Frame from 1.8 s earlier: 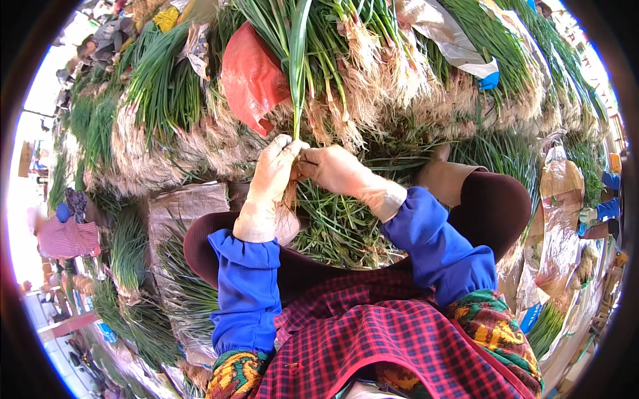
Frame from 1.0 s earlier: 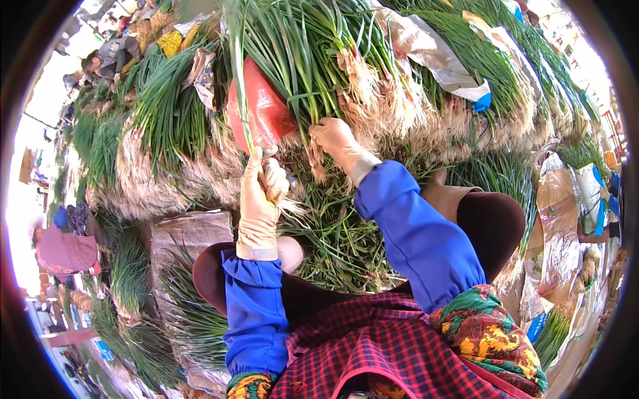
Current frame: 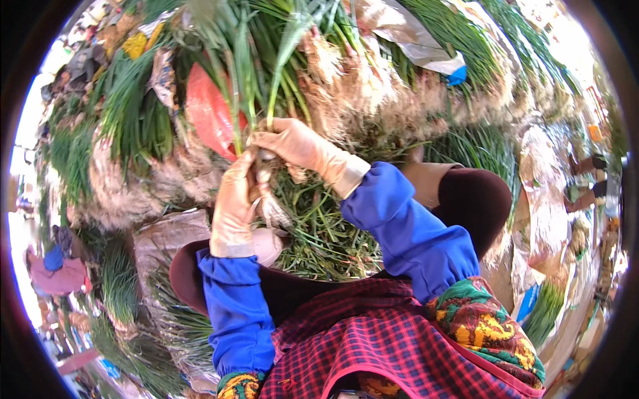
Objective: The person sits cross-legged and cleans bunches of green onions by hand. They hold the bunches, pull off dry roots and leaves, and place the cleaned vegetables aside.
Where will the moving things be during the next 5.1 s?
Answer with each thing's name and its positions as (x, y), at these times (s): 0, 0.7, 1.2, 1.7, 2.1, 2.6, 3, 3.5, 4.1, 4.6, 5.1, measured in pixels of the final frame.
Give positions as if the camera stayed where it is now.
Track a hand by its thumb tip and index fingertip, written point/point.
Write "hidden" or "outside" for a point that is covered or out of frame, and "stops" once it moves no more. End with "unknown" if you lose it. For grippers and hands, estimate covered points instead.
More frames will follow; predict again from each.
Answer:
bunch of green onions: (238, 125) (227, 114) (250, 123) (240, 131) (243, 142) (247, 136) (243, 124) (231, 127) (244, 120) (266, 114) (267, 119)
thin green onion: (277, 75) (413, 63) (383, 80) (348, 100) hidden hidden hidden hidden hidden hidden hidden
single green onion: hidden hidden hidden hidden hidden hidden hidden hidden (305, 96) (349, 75) (295, 85)
left hand: (249, 148)/(262, 153) (237, 140)/(243, 145) (278, 144)/(286, 148) (243, 163)/(263, 154) (246, 165)/(264, 159) (255, 169)/(268, 178) (245, 162)/(262, 173) (239, 154)/(255, 159) (266, 138)/(273, 134) (298, 136)/(303, 141) (286, 155)/(292, 163)
right hand: (254, 136)/(248, 134) (496, 138)/(489, 125) (505, 145)/(493, 132) (351, 158)/(339, 144) (321, 161)/(315, 151) (294, 137)/(293, 137) (241, 131)/(234, 130) (318, 132)/(319, 131) (318, 137)/(314, 141) (355, 121)/(350, 123) (303, 127)/(296, 132)

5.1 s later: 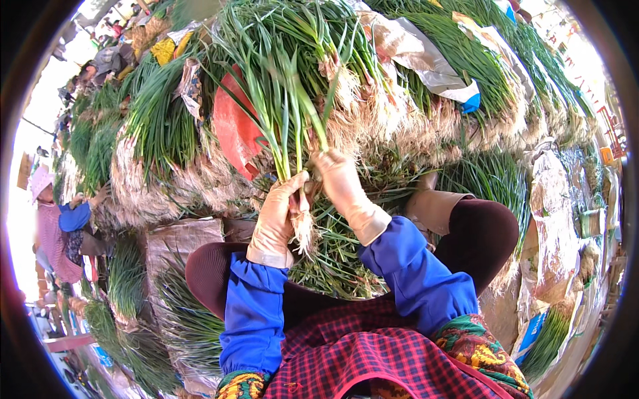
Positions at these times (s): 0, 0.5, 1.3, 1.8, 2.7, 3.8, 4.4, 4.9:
bunch of green onions: (285, 140) (250, 137) (263, 125) (274, 123) (282, 134) (246, 149) (247, 150) (253, 158)
single green onion: (312, 110) (473, 105) hidden hidden hidden hidden hidden hidden
single green onion: hidden hidden hidden hidden hidden hidden (299, 127) (292, 145)
left hand: (300, 175)/(305, 183) (258, 160)/(275, 156) (291, 149)/(294, 150) (297, 157)/(301, 150) (288, 165)/(295, 163) (268, 182)/(279, 165) (270, 171)/(273, 180) (279, 176)/(287, 175)
right hand: (317, 150)/(311, 154) (505, 164)/(499, 159) (318, 147)/(329, 139) (328, 173)/(328, 167) (430, 154)/(418, 151) (311, 131)/(313, 122) (315, 163)/(326, 162) (288, 206)/(295, 203)

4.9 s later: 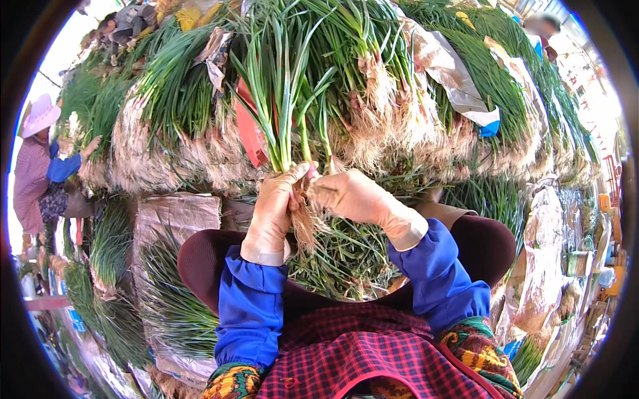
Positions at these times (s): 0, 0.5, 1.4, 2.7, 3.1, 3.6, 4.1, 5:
bunch of green onions: (279, 140) (267, 138) (266, 136) (299, 145) (295, 154) (283, 149) stops
left hand: (303, 164)/(311, 164) (284, 172)/(291, 168) (278, 167)/(286, 177) (325, 178)/(328, 178) (318, 176)/(325, 177) (300, 173)/(312, 174) (287, 175)/(310, 177) (303, 167)/(312, 179)
right hand: (310, 196)/(315, 195) (326, 182)/(311, 184) (288, 141)/(283, 145) (330, 142)/(339, 140) (357, 141)/(350, 145) (312, 170)/(308, 168) (297, 156)/(286, 160) (331, 204)/(337, 200)

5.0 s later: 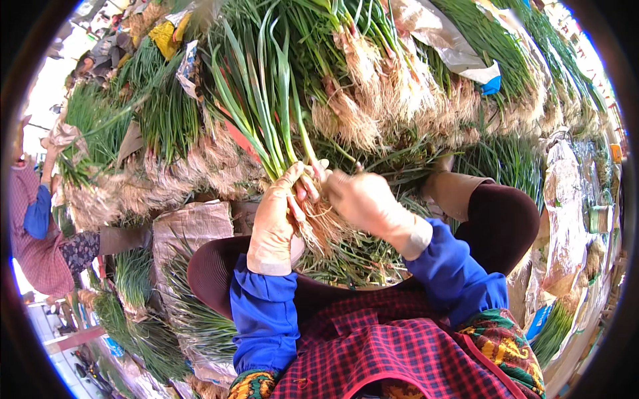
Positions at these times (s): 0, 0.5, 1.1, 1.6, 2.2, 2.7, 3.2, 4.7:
bunch of green onions: (273, 145) (261, 134) (267, 134) (281, 125) (279, 123) (278, 134) (273, 123) (319, 118)
single green onion: hidden hidden hidden hidden (338, 51) (309, 98) (302, 93) hidden
left hand: (294, 161)/(305, 172) (271, 167)/(284, 177) (296, 170)/(313, 155) (318, 176)/(319, 174) (306, 148)/(318, 147) (297, 148)/(310, 149) (283, 153)/(299, 154) (343, 145)/(351, 151)
right hand: (332, 193)/(338, 188) (295, 168)/(294, 168) (356, 39)/(365, 43) (348, 43)/(354, 45) (353, 101)/(354, 92) (334, 106)/(325, 108) (304, 140)/(295, 137) (384, 111)/(392, 102)

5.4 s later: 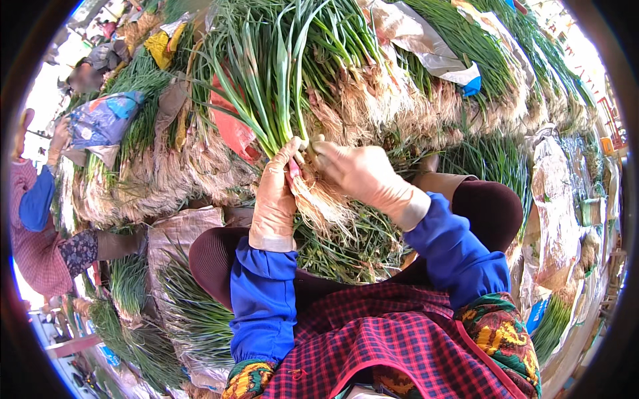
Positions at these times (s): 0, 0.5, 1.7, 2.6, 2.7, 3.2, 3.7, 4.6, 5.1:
bunch of green onions: (275, 128) (260, 126) (276, 140) (265, 137) (274, 142) (266, 140) (256, 143) (251, 115) (268, 137)
single green onion: hidden hidden hidden (316, 94) (307, 107) (292, 114) (287, 120) hidden hidden
left hand: (293, 138)/(302, 143) (262, 149)/(281, 150) (295, 157)/(302, 165) (288, 155)/(300, 153) (295, 157)/(306, 157) (290, 161)/(296, 163) (286, 165)/(297, 169) (274, 161)/(286, 151) (288, 153)/(298, 151)
right hand: (331, 156)/(329, 139) (291, 134)/(287, 110) (320, 189)/(323, 172) (331, 161)/(334, 150) (328, 179)/(325, 166) (305, 142)/(301, 120) (319, 127)/(313, 128) (347, 80)/(350, 77) (327, 160)/(328, 149)

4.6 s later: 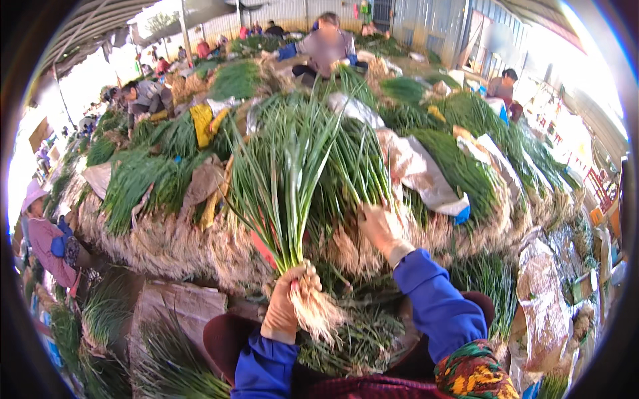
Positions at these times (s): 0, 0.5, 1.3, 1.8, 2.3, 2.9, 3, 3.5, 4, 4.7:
bunch of green onions: (287, 234) (293, 254) (282, 257) (286, 257) (297, 262) (286, 260) (288, 259) (289, 258) (277, 252) (293, 259)
left hand: (298, 273)/(307, 268) (307, 270)/(314, 270) (290, 276)/(298, 274) (294, 275)/(303, 274) (311, 282)/(314, 285) (294, 278)/(303, 278) (295, 276)/(303, 279) (296, 278)/(307, 271) (282, 274)/(294, 260) (307, 274)/(313, 271)
right hand: (357, 217)/(359, 214) (336, 280)/(337, 271) (327, 272)/(332, 267) (324, 298)/(327, 299) (319, 267)/(327, 272) (329, 307)/(332, 299) (323, 278)/(318, 276) (341, 303)/(345, 300) (369, 223)/(374, 225) (361, 253)/(357, 249)

